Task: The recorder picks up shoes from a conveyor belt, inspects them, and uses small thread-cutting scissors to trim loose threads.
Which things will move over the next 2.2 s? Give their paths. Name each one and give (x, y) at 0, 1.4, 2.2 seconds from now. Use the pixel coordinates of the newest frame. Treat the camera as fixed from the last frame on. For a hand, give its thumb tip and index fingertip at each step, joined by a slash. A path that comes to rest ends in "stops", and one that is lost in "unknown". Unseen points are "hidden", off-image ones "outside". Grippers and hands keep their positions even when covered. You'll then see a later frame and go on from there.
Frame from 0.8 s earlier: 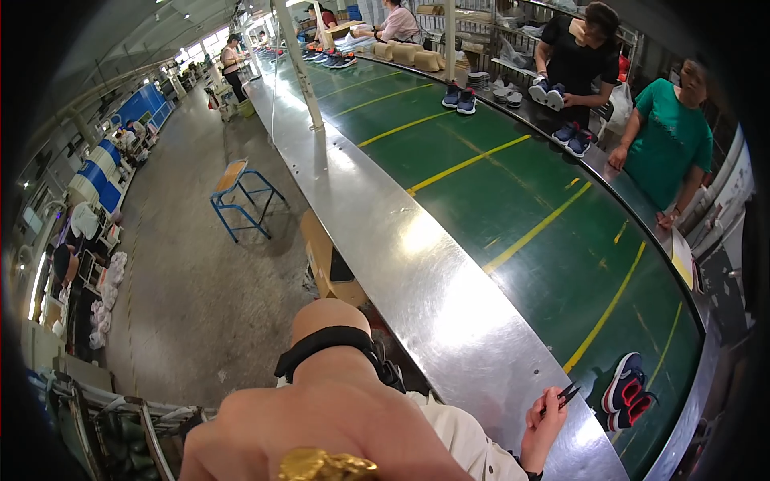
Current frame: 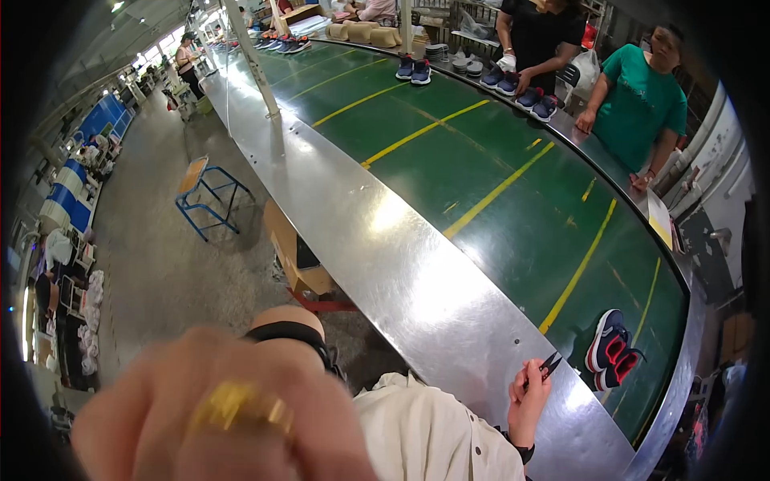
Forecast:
left hand: outside/(216, 469) (377, 407)/(373, 412) (370, 415)/(374, 411)
right hand: (534, 362)/(528, 366) (534, 367)/(530, 371) (530, 378)/(527, 381)

